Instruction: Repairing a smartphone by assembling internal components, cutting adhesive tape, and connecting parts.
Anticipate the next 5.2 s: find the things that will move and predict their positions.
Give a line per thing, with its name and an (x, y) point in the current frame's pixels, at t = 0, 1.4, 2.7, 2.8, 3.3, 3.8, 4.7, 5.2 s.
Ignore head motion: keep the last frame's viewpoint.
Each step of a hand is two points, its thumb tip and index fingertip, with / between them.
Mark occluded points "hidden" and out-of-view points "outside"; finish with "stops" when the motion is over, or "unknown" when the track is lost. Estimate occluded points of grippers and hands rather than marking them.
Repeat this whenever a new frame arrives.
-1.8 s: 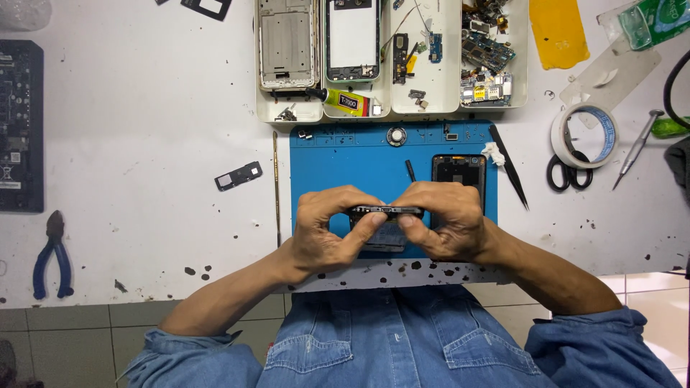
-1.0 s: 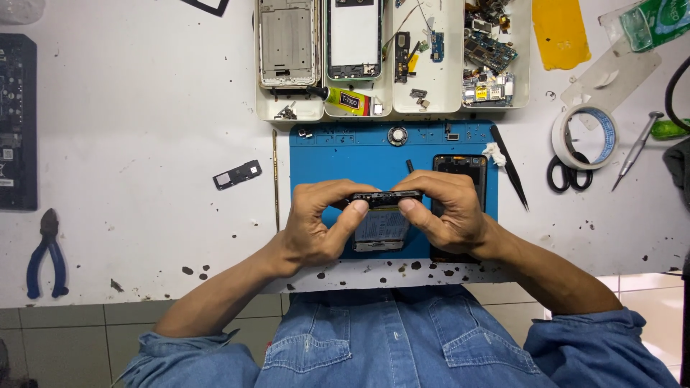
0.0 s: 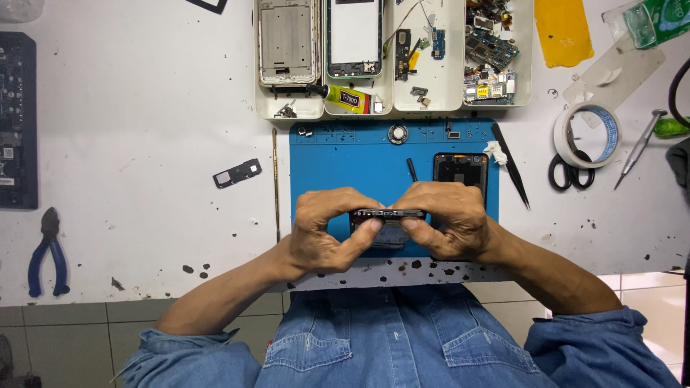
open smartphone with exposed battery: (385, 230) (386, 220) (382, 216) (383, 223) (384, 233) (387, 238) (372, 218) (370, 206)
left hand: (379, 218)/(388, 213) (379, 216)/(388, 216) (359, 184)/(374, 173) (359, 185)/(369, 171) (391, 239)/(398, 209) (390, 239)/(398, 216) (370, 220)/(339, 169) (366, 206)/(354, 176)
right hand: (401, 217)/(389, 218) (402, 216)/(390, 216) (386, 283)/(415, 172) (390, 280)/(432, 162) (417, 210)/(409, 183) (414, 195)/(401, 202) (373, 284)/(371, 166) (378, 269)/(374, 160)

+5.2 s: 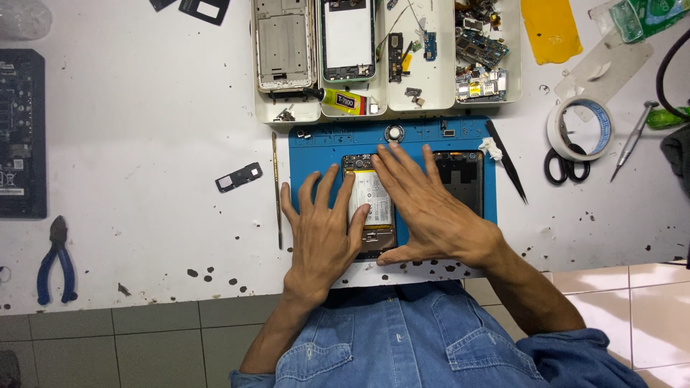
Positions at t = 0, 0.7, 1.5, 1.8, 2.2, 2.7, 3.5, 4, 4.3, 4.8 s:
small black speaker module: (238, 177) (238, 177) (238, 177) (238, 177) (238, 177) (239, 184) (374, 158) (381, 150) (382, 150) (370, 157)
left hand: (366, 205)/(353, 176) (365, 188)/(353, 162) (366, 192)/(364, 163) (299, 261)/(321, 262) (210, 217)/(230, 213) (230, 194)/(230, 188) (351, 159)/(359, 141) (336, 170)/(346, 162) (329, 169)/(342, 159) (339, 171)/(335, 171)
right hand: (379, 267)/(371, 160) (375, 200)/(381, 167) (363, 208)/(370, 160) (475, 257)/(444, 274) (604, 229)/(568, 233) (575, 197)/(568, 199) (391, 162)/(381, 146) (394, 154)/(390, 137) (395, 155)/(390, 139) (382, 163)/(377, 147)

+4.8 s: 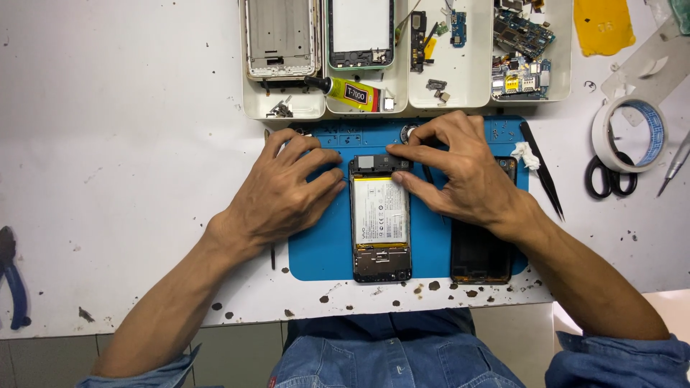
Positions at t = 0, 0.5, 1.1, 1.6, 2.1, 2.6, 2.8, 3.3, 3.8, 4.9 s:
small black speaker module: (383, 163) (382, 165) (389, 159) (430, 156) (415, 151) (406, 149) (405, 148) (404, 144) (417, 152) (432, 227)
left hand: (345, 179)/(340, 179) (344, 177)/(340, 178) (346, 179)/(346, 174) (348, 182)/(344, 173) (349, 180)/(344, 172) (357, 189)/(357, 173) (357, 192)/(356, 174) (357, 191)/(354, 175) (355, 190)/(357, 169) (356, 189)/(356, 175)
right hand: (397, 171)/(392, 151) (395, 172)/(390, 153) (404, 166)/(397, 144) (438, 160)/(434, 97) (426, 153)/(428, 106) (413, 172)/(409, 138) (412, 167)/(409, 136) (412, 157)/(412, 134) (425, 164)/(419, 147) (414, 207)/(413, 178)

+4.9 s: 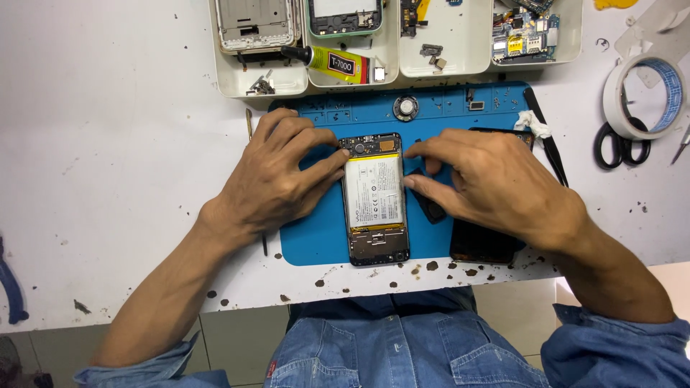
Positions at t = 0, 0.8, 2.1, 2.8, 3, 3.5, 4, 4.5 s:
left hand: (346, 169)/(345, 154) (344, 166)/(341, 154) (337, 159)/(325, 154) (328, 168)/(324, 148) (331, 170)/(326, 151) (338, 182)/(326, 152) (349, 199)/(332, 148) (342, 206)/(355, 182)
right hand: (408, 186)/(407, 154) (359, 163)/(353, 150) (376, 159)/(356, 147) (379, 211)/(371, 135) (380, 209)/(375, 133) (386, 231)/(374, 146) (388, 234)/(374, 145) (357, 189)/(337, 162)

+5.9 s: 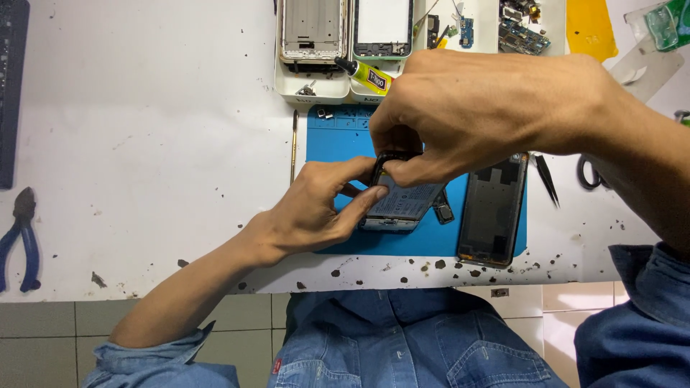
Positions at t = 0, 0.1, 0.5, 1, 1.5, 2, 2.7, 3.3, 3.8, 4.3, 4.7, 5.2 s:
left hand: (381, 192)/(385, 180) (381, 194)/(385, 182) (378, 189)/(378, 182) (382, 186)/(391, 145) (380, 184)/(396, 151) (377, 181)/(393, 150) (371, 153)/(389, 144) (380, 151)/(378, 154) (382, 154)/(419, 96) (375, 190)/(381, 167) (372, 192)/(377, 173) (375, 188)/(384, 170)
right hand: (390, 170)/(420, 165) (393, 169)/(421, 158) (395, 156)/(409, 155) (527, 76)/(500, 81) (476, 123)/(467, 121) (475, 137)/(474, 92) (422, 194)/(426, 138) (415, 202)/(437, 144) (415, 201)/(435, 138) (423, 195)/(429, 136) (426, 187)/(424, 136) (429, 185)/(427, 124)

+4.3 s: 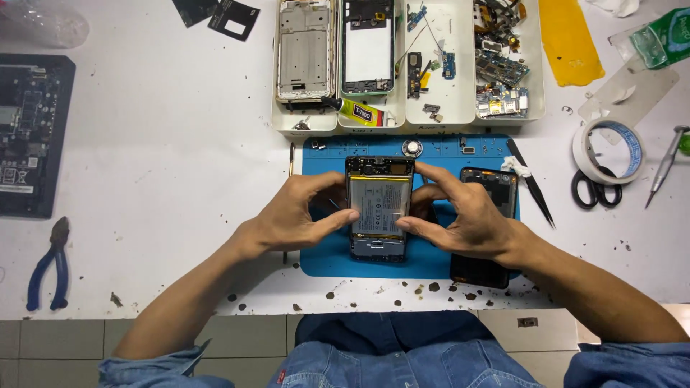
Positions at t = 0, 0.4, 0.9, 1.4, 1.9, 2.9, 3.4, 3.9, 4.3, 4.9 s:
open smartphone with exposed battery: (379, 208) (377, 207) (378, 208) (384, 214) (386, 222) (385, 222) (388, 207) stops
left hand: (358, 214)/(364, 193) (354, 216)/(360, 198) (356, 212)/(364, 196) (367, 196)/(374, 172) (383, 189)/(395, 179) (362, 185)/(383, 174) (372, 176)/(394, 169) (376, 178)/(396, 174) stops
right hand: (409, 218)/(409, 163) (410, 211)/(405, 163) (412, 209)/(404, 152) (414, 189)/(409, 160) (411, 188)/(398, 185) (415, 180)/(397, 180) (411, 177)/(400, 171) (405, 180)/(400, 174) (405, 182)/(394, 184) (407, 196)/(387, 179)

